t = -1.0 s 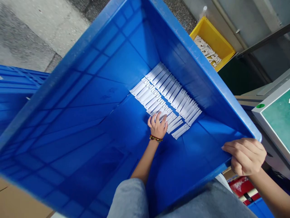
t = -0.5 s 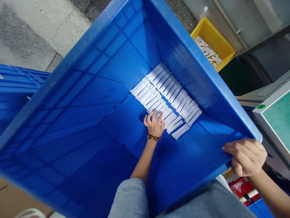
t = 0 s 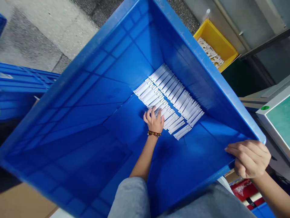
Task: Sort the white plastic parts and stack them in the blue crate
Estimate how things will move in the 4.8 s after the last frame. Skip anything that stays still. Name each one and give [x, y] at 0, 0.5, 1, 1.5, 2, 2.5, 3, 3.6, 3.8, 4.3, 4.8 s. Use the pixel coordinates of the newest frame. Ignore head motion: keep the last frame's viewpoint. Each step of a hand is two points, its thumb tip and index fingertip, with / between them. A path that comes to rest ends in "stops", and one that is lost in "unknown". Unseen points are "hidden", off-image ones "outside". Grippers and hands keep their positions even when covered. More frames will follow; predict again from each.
large blue crate: [135, 115] [134, 116] [134, 117] [134, 117] [134, 116] [134, 116] [133, 115] [132, 114] [132, 114] [140, 123] [143, 124]
pair of white plastic strips: [183, 132] [183, 132] [183, 132] [183, 132] [183, 132] [183, 132] [183, 132] [185, 130] [182, 133] [160, 141] [131, 112]
left hand: [163, 115]/[161, 109] [160, 112]/[158, 106] [159, 109]/[156, 103] [156, 103]/[153, 97] [155, 100]/[152, 94] [150, 95]/[149, 92] [149, 91]/[144, 85] [180, 134]/[184, 130] [175, 138]/[182, 135] [152, 147]/[161, 143] [131, 118]/[133, 112]

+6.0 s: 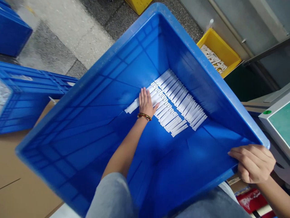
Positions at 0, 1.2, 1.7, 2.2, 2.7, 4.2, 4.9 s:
large blue crate: [144, 121] [152, 107] [150, 108] [148, 111] [147, 117] [144, 122] [166, 119]
left hand: [159, 103]/[149, 91] [183, 130]/[173, 116] [185, 139]/[188, 129] [181, 136]/[179, 122] [175, 134]/[176, 121] [150, 108]/[137, 101] [153, 111]/[150, 102]

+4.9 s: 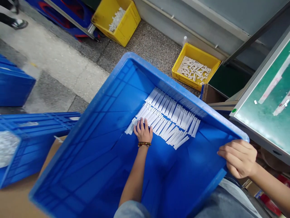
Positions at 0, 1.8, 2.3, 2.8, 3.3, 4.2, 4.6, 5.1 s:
large blue crate: [136, 145] [214, 118] hidden hidden hidden hidden hidden hidden
left hand: [151, 127]/[146, 119] [232, 124]/[267, 102] outside outside outside outside outside unknown
right hand: [230, 160]/[217, 156] outside outside outside outside outside outside outside

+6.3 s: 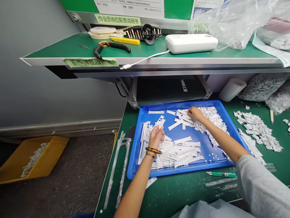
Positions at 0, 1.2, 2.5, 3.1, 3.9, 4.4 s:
white plastic strip: [160, 126] [153, 137] [195, 130] [177, 125] stops
white plastic strip with printed label: hidden hidden hidden [184, 115] [186, 121] [193, 120]
left hand: [164, 127]/[162, 130] [158, 139]/[157, 137] [192, 133]/[193, 137] [180, 127]/[178, 130] [184, 123]/[180, 129] [182, 123]/[180, 129]
right hand: [185, 111]/[189, 113] [194, 114]/[193, 115] [198, 132]/[189, 121] [189, 116]/[188, 114] [190, 124]/[187, 121] [192, 123]/[190, 122]

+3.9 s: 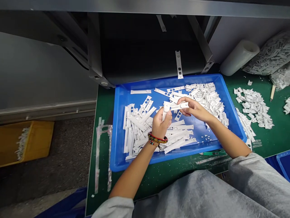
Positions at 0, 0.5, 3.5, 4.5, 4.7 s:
white plastic strip with printed label: [177, 106] [186, 103] hidden hidden hidden
white plastic strip with holes: hidden hidden hidden [185, 108] [197, 119]
left hand: [174, 110]/[170, 115] [172, 109]/[170, 116] [187, 88]/[184, 85] [182, 113]/[184, 124] [192, 126]/[194, 137]
right hand: [182, 110]/[179, 106] [185, 107]/[182, 107] [187, 89]/[184, 86] [189, 105]/[186, 97] [199, 113]/[191, 114]

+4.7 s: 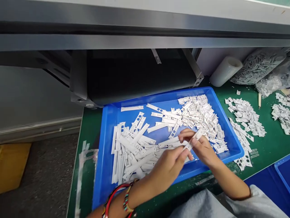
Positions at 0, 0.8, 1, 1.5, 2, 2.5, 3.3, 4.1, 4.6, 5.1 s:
white plastic strip with holes: [193, 141] [197, 130] [195, 136] [192, 132] [189, 127] [186, 122] [188, 127] [185, 127] [191, 126] [177, 135]
flat white plastic strip: hidden [178, 131] [176, 137] [181, 145] hidden hidden hidden hidden hidden hidden
white plastic strip: hidden hidden hidden [172, 122] [148, 122] [172, 135] [179, 135] [178, 129] [183, 124] [174, 134]
white plastic strip with two square holes: hidden hidden hidden hidden hidden [147, 118] [147, 118] [153, 113] [166, 135] [166, 139]
left hand: [189, 151]/[192, 161] [172, 130]/[170, 130] [169, 127]/[171, 140] [167, 125]/[168, 118] [150, 123]/[152, 122] [169, 137]/[168, 143] [180, 139]/[180, 148] [152, 118]/[152, 115] [163, 134]/[168, 128] [167, 135]/[170, 127]
right hand: [195, 135]/[186, 135] [189, 134]/[188, 129] [183, 138]/[184, 141] [179, 147]/[178, 144] [178, 126]/[178, 122] [175, 131]/[175, 130] [181, 137]/[177, 128] [179, 129]/[174, 132] [183, 125]/[180, 130] [169, 141]/[172, 143]

